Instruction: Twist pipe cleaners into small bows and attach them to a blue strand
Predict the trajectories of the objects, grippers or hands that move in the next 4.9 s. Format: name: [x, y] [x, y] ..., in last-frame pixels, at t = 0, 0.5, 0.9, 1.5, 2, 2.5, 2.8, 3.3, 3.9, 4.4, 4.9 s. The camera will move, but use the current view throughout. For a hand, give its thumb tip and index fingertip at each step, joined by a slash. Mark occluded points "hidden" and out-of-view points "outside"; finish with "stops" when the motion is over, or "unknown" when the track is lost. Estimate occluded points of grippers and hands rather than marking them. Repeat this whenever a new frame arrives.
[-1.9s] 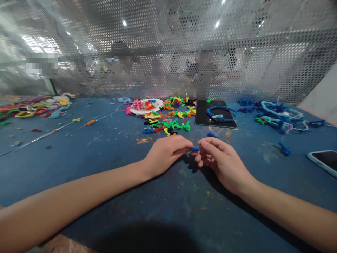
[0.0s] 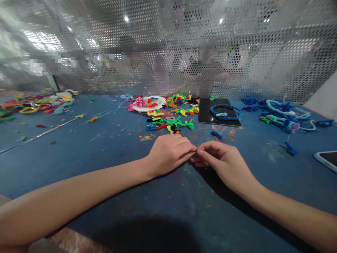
small blue bow: [198, 148] [198, 147] [198, 149] [198, 149] [199, 150] [200, 150] [199, 147] [200, 148] [201, 152] [216, 134] [200, 150]
small dark blue bow: [291, 148] [240, 134] [250, 142] stops
small purple bow: [295, 126] [269, 130] [271, 131] stops
left hand: [196, 154]/[194, 153] [193, 148]/[191, 148] [191, 149]/[192, 153] [192, 151]/[192, 153] [192, 152]/[192, 155] [192, 154]/[194, 158] [192, 152]/[192, 155] [192, 156]/[194, 156] [200, 154]/[199, 156] [201, 160]/[200, 160] [202, 160]/[203, 147]
right hand: [195, 153]/[197, 155] [189, 206]/[188, 214] [196, 155]/[215, 158] [195, 156]/[214, 160] [197, 154]/[215, 156] [205, 145]/[208, 147] [201, 149]/[208, 145] [199, 150]/[200, 147] [196, 154]/[198, 151] [222, 134]/[222, 134] [202, 149]/[205, 151]

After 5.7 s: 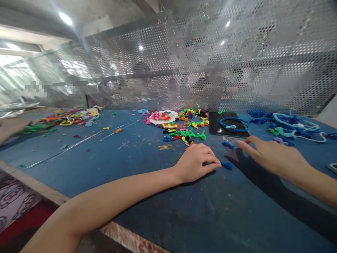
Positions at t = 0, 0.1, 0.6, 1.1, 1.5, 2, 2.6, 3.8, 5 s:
blue looped knot piece: [167, 139] [167, 139] [167, 139] [170, 136] [172, 133] [203, 164] [203, 163] [206, 168] [207, 177]
left hand: [221, 167]/[220, 167] [221, 165]/[220, 166] [222, 161]/[225, 162] [167, 135]/[164, 135] [174, 136]/[171, 139] [204, 168]/[202, 169] [204, 166]/[202, 168] [206, 170]/[205, 171] [210, 183]/[213, 184]
right hand: [237, 144]/[245, 146] [237, 146]/[245, 146] [219, 161]/[222, 172] [219, 164]/[219, 173] [219, 161]/[222, 171] [217, 171]/[226, 181] [215, 171]/[217, 181] [215, 177]/[203, 158] [212, 178]/[215, 188]

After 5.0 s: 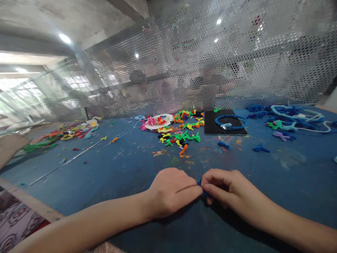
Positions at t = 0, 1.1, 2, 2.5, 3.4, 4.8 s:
blue looped knot piece: [200, 184] [201, 168] [204, 171] [204, 173] [208, 179] [202, 179]
left hand: [198, 194]/[202, 194] [196, 171]/[191, 167] [197, 178]/[198, 165] [198, 181]/[201, 165] [204, 183]/[206, 183] [197, 170]/[198, 164]
right hand: [201, 187]/[205, 198] [202, 185]/[206, 194] [205, 185]/[209, 190] [201, 180]/[210, 174] [203, 185]/[204, 183] [203, 180]/[204, 174]

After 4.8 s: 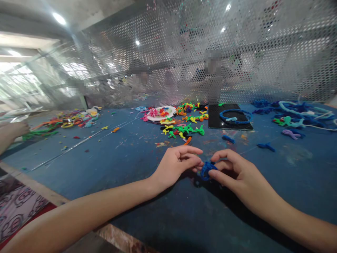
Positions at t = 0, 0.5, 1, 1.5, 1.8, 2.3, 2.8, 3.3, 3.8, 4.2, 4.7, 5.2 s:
blue looped knot piece: [207, 170] [207, 171] [208, 172] [209, 171] [208, 173] [208, 171] [206, 180] [207, 183] [209, 182] [207, 166] [205, 174] [215, 176]
left hand: [203, 160]/[204, 155] [200, 154]/[198, 158] [203, 172]/[209, 173] [202, 177]/[205, 179] [203, 178]/[205, 178] [204, 173]/[204, 169] [197, 185]/[201, 181] [201, 193]/[203, 188] [200, 185]/[203, 184] [202, 171]/[205, 166] [214, 187]/[214, 179] [201, 181]/[206, 187]
right hand: [209, 171]/[210, 165] [210, 168]/[209, 168] [213, 168]/[212, 168] [214, 169]/[214, 170] [213, 172]/[212, 173] [213, 176]/[212, 178] [212, 177]/[206, 180] [209, 179]/[204, 177] [212, 174]/[210, 181] [216, 168]/[214, 175] [215, 170]/[213, 177] [217, 181]/[196, 212]

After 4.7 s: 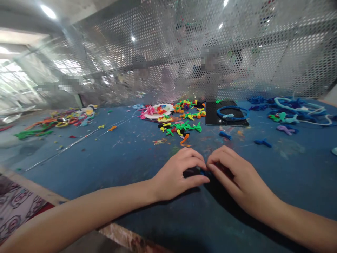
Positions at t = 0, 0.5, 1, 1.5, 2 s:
blue looped knot piece: [201, 170] [209, 171] hidden hidden hidden
small dark blue bow: [263, 143] [263, 143] [295, 169] outside outside
small purple bow: [285, 129] [285, 129] [293, 153] [206, 199] [205, 229]
left hand: [210, 182]/[209, 175] [196, 176]/[200, 182] unknown
right hand: [211, 166]/[208, 173] [211, 176]/[192, 207] [245, 183]/[268, 204] unknown

